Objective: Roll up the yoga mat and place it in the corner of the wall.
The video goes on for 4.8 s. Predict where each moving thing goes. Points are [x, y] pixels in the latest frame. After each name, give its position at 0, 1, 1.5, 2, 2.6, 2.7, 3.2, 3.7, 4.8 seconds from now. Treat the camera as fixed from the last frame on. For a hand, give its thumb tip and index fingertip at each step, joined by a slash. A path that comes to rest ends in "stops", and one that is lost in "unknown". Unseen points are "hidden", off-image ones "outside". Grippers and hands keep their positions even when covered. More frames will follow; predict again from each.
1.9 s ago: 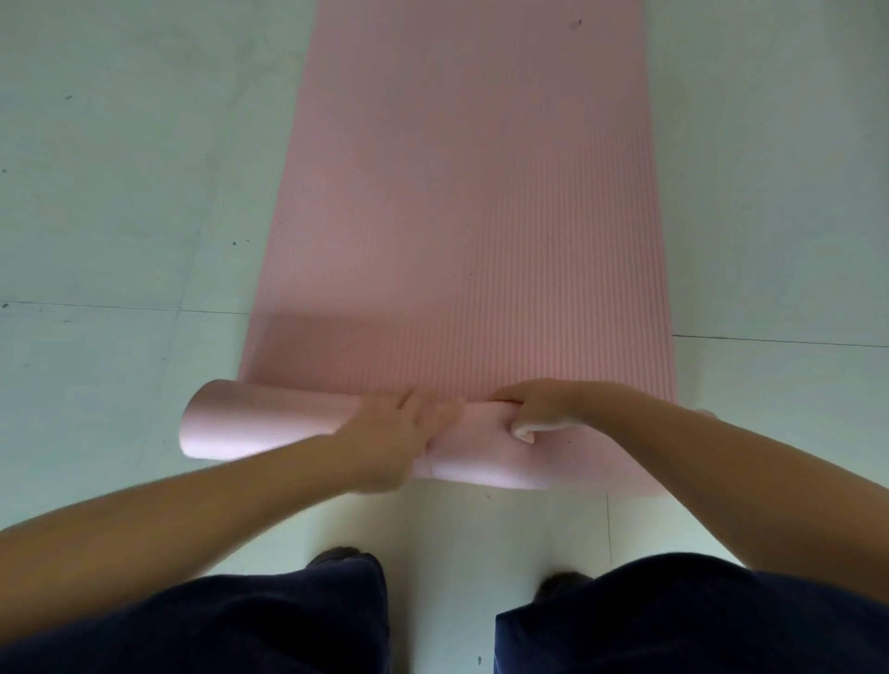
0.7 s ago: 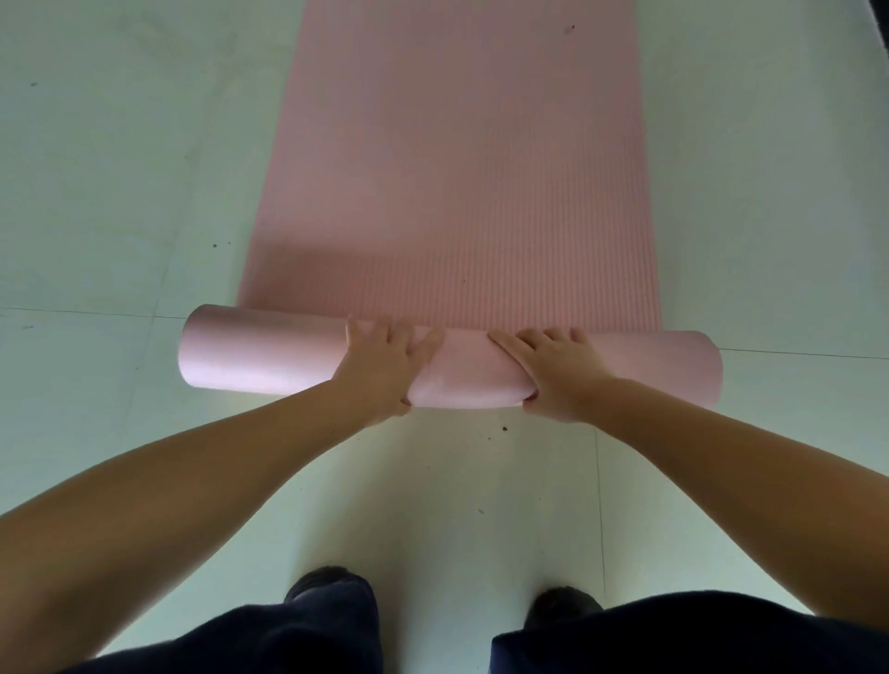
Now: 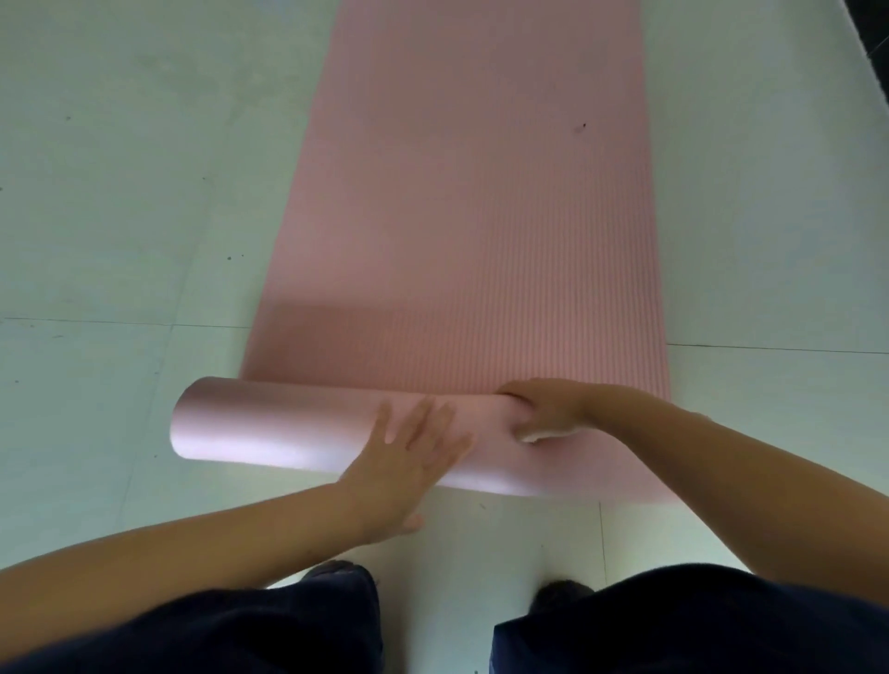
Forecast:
pink yoga mat: [461, 306] [463, 258] [461, 313] [464, 317] [465, 294] [468, 291] [470, 233] [469, 200] [479, 279]
left hand: [425, 511]/[472, 427] [407, 361]/[423, 285] unknown
right hand: [519, 435]/[496, 395] [513, 367]/[495, 292] [530, 492]/[485, 412] [524, 426]/[504, 371] [498, 434]/[477, 354] [496, 423]/[477, 344] [496, 378]/[476, 313] [509, 312]/[496, 223] [516, 370]/[502, 309]

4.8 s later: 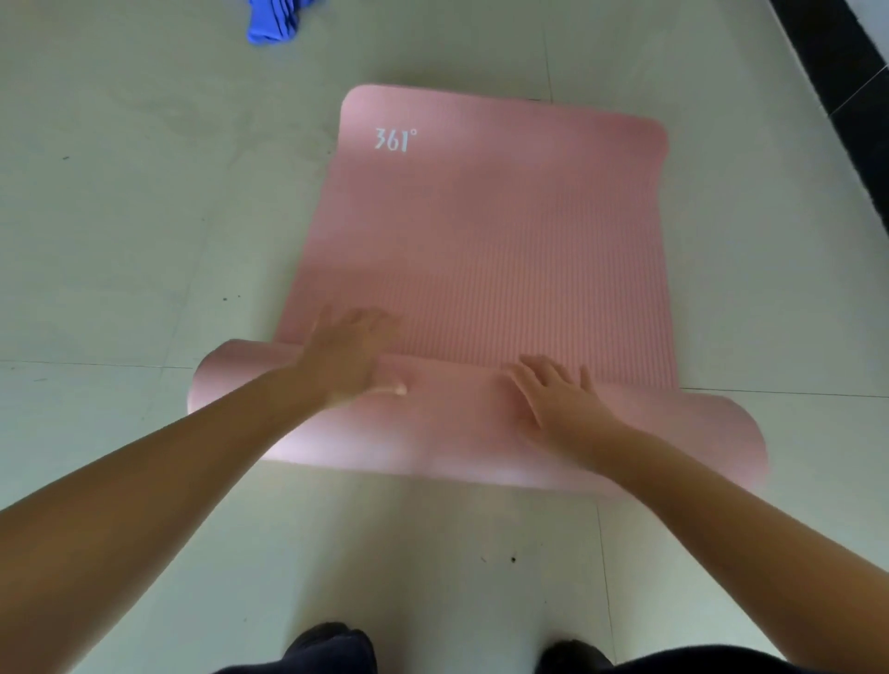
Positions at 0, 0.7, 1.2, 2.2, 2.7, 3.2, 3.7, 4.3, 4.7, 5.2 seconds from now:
pink yoga mat: [479, 327] [482, 288] [473, 423] [476, 369] [466, 479] [469, 396] [473, 394] [472, 369] [461, 345] [472, 292]
left hand: [395, 388]/[396, 321] [431, 397]/[444, 311] [418, 555]/[437, 452] [424, 448]/[454, 349] [403, 549]/[448, 438] [422, 466]/[422, 353] [419, 437]/[435, 342] [395, 336]/[377, 286] [238, 342]/[194, 347] [202, 184]/[174, 212]
right hand: [517, 418]/[502, 356] [497, 400]/[488, 311] [511, 548]/[477, 451] [504, 448]/[487, 346] [507, 539]/[476, 441] [498, 441]/[498, 343] [510, 436]/[487, 339] [500, 351]/[491, 300] [483, 361]/[464, 299] [517, 310]/[498, 232]

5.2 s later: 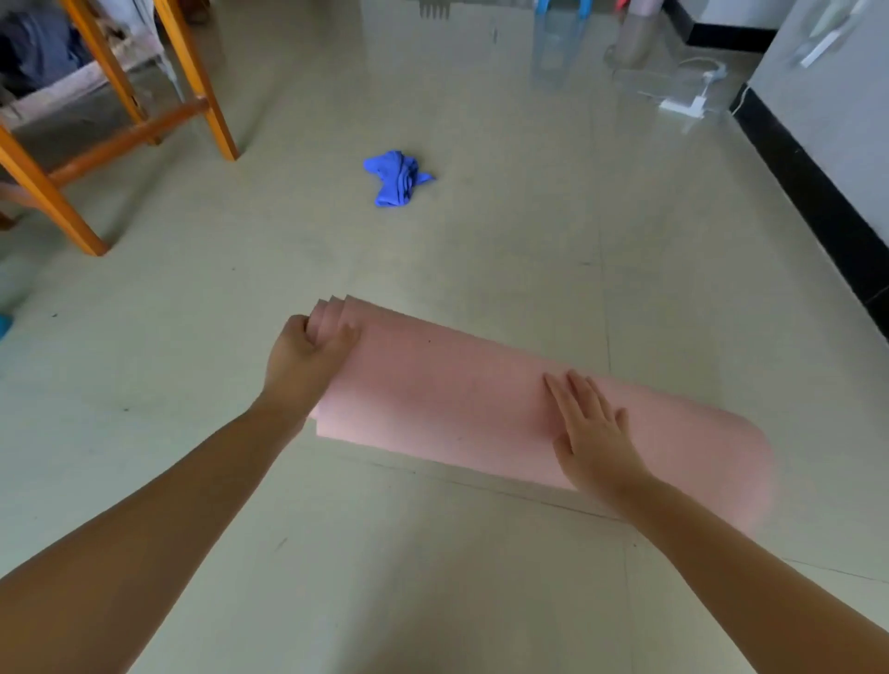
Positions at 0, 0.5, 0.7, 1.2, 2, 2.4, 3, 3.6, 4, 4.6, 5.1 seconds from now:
pink yoga mat: [528, 414] [598, 205] [609, 217] [640, 219] outside hidden hidden hidden hidden hidden hidden
left hand: [361, 318]/[334, 330] outside outside [638, 22]/[588, 73] unknown
right hand: [562, 434]/[552, 371] outside outside [765, 7]/[764, 13] unknown

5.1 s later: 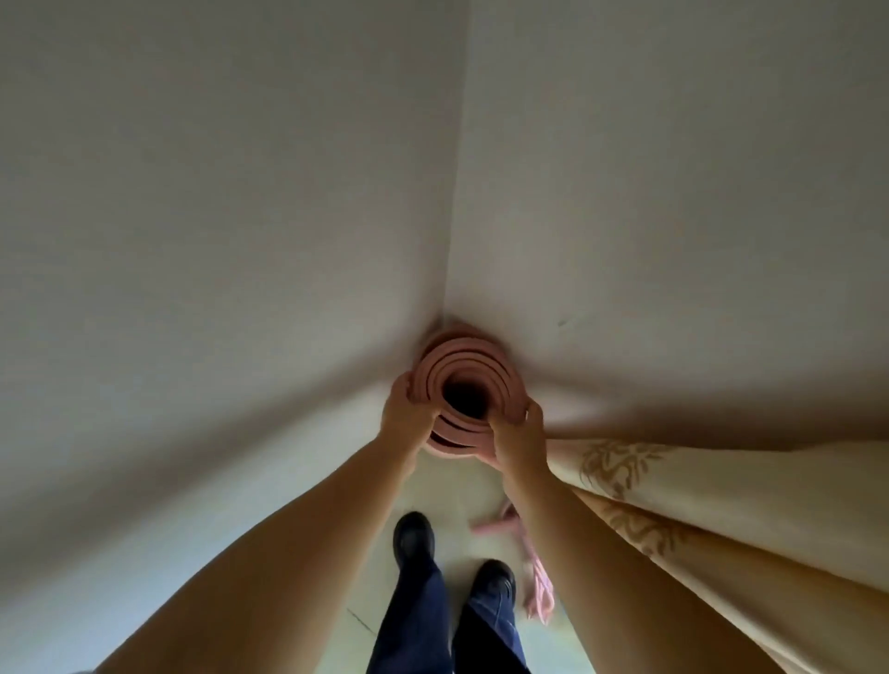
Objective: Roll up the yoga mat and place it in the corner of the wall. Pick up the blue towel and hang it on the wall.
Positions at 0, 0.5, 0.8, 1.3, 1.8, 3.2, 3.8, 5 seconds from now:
pink yoga mat: [467, 395] [458, 408] [452, 417] [455, 436] [455, 436] hidden hidden hidden
left hand: [446, 409]/[434, 382] [442, 432]/[415, 413] [434, 447]/[392, 420] [385, 568]/[357, 512] outside unknown
right hand: [487, 415]/[500, 389] [480, 434]/[505, 414] [497, 437]/[495, 430] [512, 549]/[503, 483] outside unknown

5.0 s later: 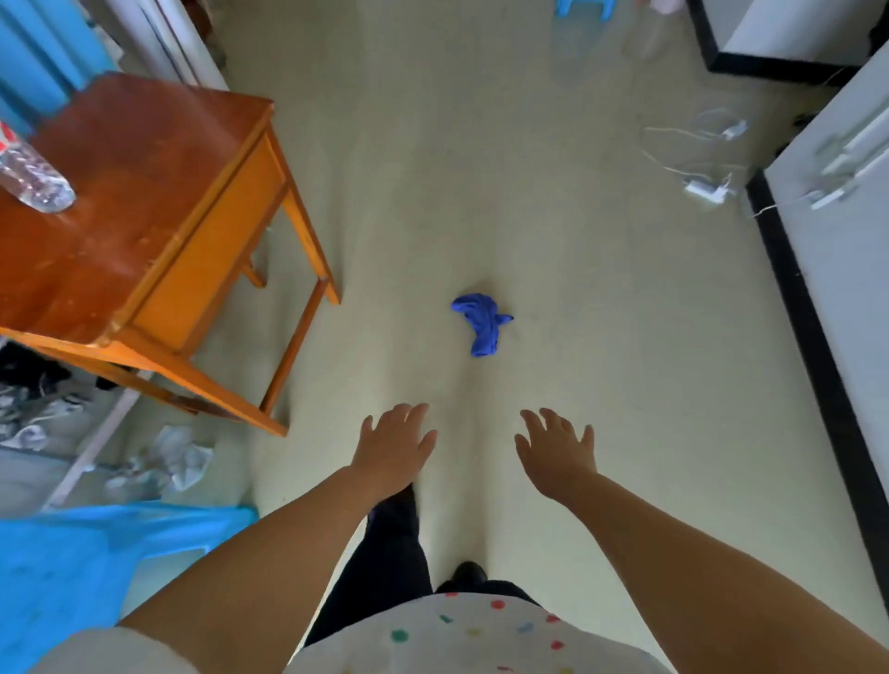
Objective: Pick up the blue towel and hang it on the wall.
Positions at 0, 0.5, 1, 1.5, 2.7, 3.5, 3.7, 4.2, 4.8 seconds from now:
blue towel: [482, 321] [482, 321] [482, 321] [482, 321] [546, 173] [630, 131] [644, 184] [625, 436] outside
left hand: [432, 426]/[425, 399] [431, 250]/[429, 242] [486, 220]/[485, 217] [482, 299]/[487, 298] [533, 133]/[534, 127] [660, 85]/[669, 93] [703, 120]/[691, 121] [867, 440]/[807, 421] unknown
right hand: [522, 432]/[525, 408] [514, 277]/[524, 271] [544, 246]/[548, 249] [493, 316]/[495, 317] [566, 147]/[564, 151] [678, 63]/[681, 64] [715, 110]/[716, 120] [783, 559]/[737, 601] unknown

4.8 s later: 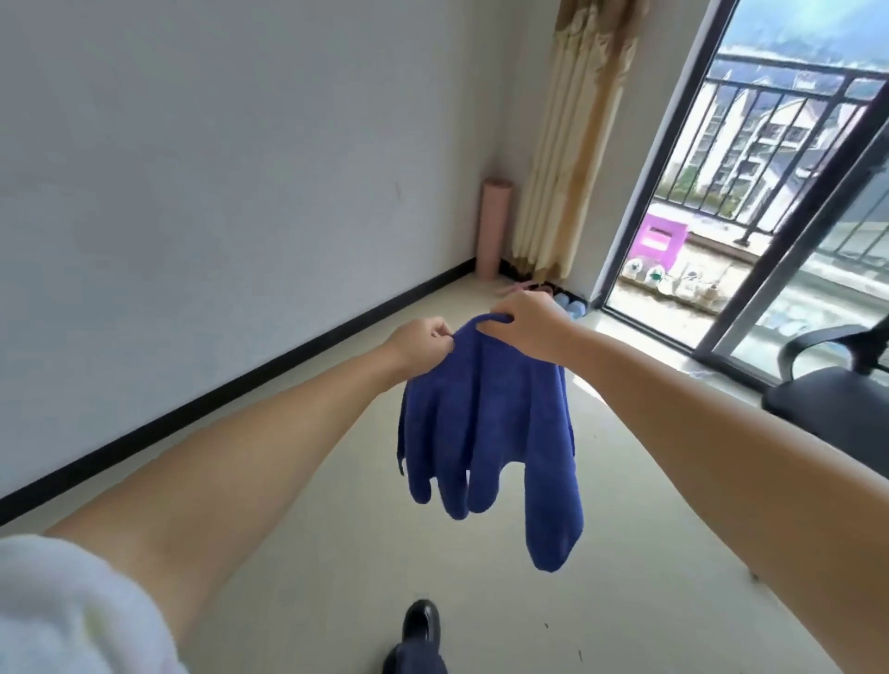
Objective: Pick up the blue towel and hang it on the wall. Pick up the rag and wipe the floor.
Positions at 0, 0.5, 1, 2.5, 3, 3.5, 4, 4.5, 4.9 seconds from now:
blue towel: [489, 424] [517, 244] [528, 152] outside outside outside [414, 41] [414, 41] hidden
left hand: [443, 341]/[450, 354] [522, 163]/[518, 178] [528, 70]/[522, 76] outside outside outside [440, 139]/[435, 139] [500, 208]/[487, 209] [545, 228]/[533, 232]
right hand: [481, 322]/[508, 341] [537, 176]/[566, 175] [539, 81]/[552, 88] outside outside [428, 4]/[430, 8] [448, 150]/[443, 146] [497, 196]/[488, 208] [517, 211]/[507, 217]

